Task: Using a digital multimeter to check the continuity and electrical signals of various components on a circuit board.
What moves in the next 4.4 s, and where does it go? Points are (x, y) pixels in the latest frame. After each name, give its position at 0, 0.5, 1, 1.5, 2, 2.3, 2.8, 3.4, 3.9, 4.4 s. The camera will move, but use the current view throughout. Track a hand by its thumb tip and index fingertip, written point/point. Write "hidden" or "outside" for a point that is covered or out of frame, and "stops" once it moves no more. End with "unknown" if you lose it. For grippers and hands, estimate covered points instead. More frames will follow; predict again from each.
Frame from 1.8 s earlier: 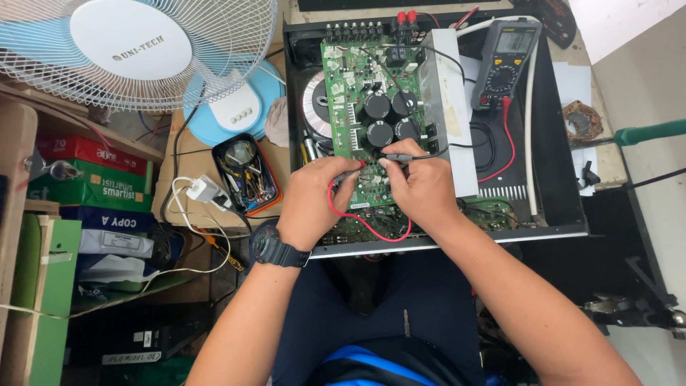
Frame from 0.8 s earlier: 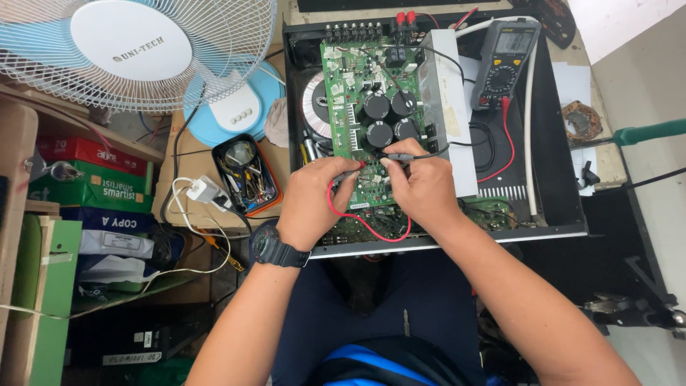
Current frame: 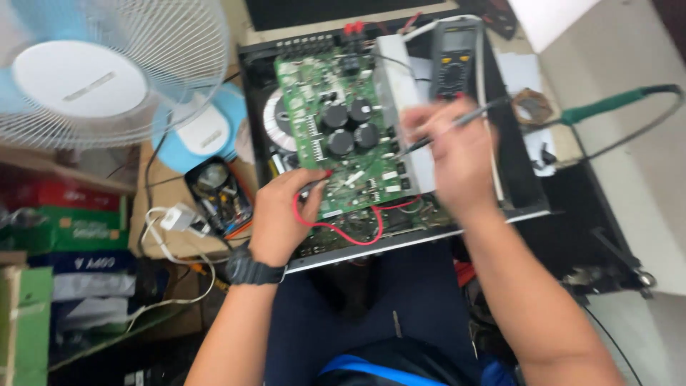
multimeter probe with black lead: (445, 129) (460, 65) (461, 63) (405, 121) (371, 147) (367, 159) (364, 160) stops
right hand: (429, 118)/(420, 135) (464, 89)/(457, 76) (454, 74)/(452, 71) (413, 87)/(379, 97) (355, 154)/(356, 147) (351, 164)/(347, 155) stops

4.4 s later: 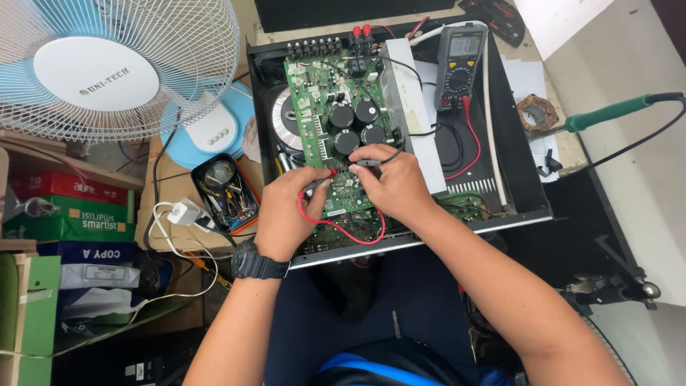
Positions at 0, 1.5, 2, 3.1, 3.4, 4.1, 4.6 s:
multimeter probe with black lead: (368, 163) (470, 70) (559, 30) (559, 86) (556, 89) (536, 96) (529, 102)
right hand: (358, 164)/(350, 158) (468, 78)/(456, 74) (533, 44)/(523, 41) (578, 43)/(542, 51) (574, 49)/(540, 55) (562, 61)/(529, 64) (553, 67)/(522, 70)

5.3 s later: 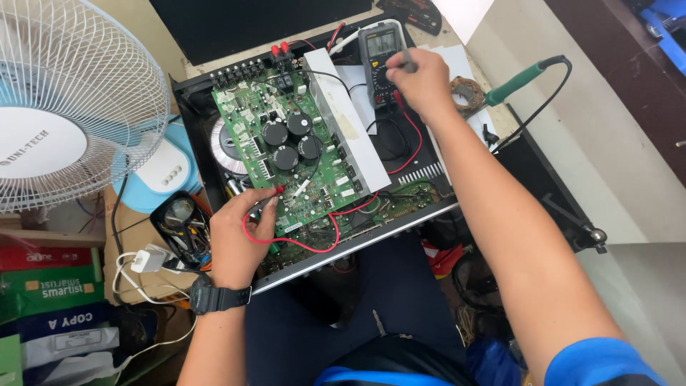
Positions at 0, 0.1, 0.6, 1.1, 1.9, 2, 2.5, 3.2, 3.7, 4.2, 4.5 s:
multimeter probe with black lead: (407, 61) (394, 68) (383, 67) (386, 59) (387, 56) (386, 55) (390, 57) (353, 132) (313, 155) (307, 170) (306, 171)
right hand: (391, 72)/(388, 67) (383, 78)/(382, 71) (381, 75)/(389, 77) (379, 76)/(389, 79) (377, 75)/(395, 81) (378, 73)/(394, 80) (380, 70)/(402, 60) (355, 77)/(324, 104) (303, 167)/(296, 160) (295, 175)/(287, 168) (298, 177)/(288, 171)

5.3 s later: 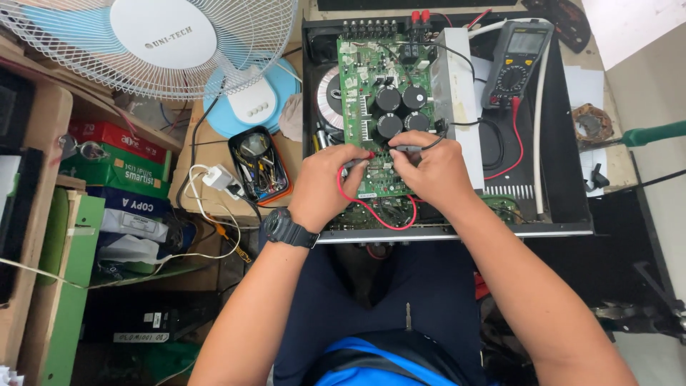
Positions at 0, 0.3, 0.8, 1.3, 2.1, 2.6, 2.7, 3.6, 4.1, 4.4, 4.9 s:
multimeter probe with black lead: (408, 149) (407, 149) (408, 150) (407, 149) (405, 149) (415, 145) (414, 144) (421, 142) (414, 148) (405, 156) (401, 159)

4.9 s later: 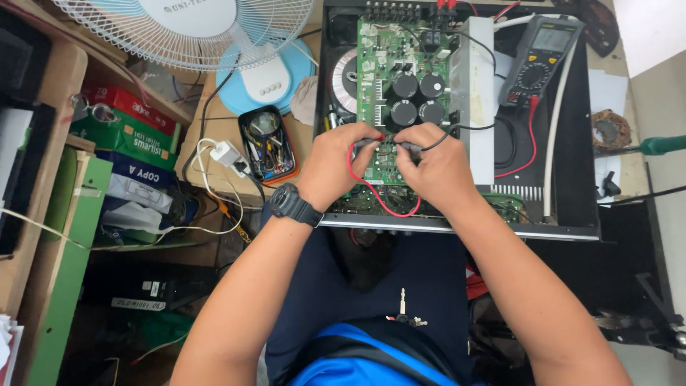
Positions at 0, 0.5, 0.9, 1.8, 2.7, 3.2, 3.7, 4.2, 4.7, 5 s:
multimeter probe with black lead: (412, 147) (417, 141) (435, 133) (431, 134) (615, 77) (535, 74) (541, 75) (446, 117) (426, 132) (425, 133)
right hand: (403, 141)/(393, 140) (403, 142)/(400, 138) (421, 135)/(416, 130) (417, 138)/(413, 133) (592, 77)/(586, 64) (536, 83)/(543, 85) (533, 68)/(535, 93) (430, 114)/(423, 118) (414, 138)/(409, 129) (414, 138)/(410, 131)

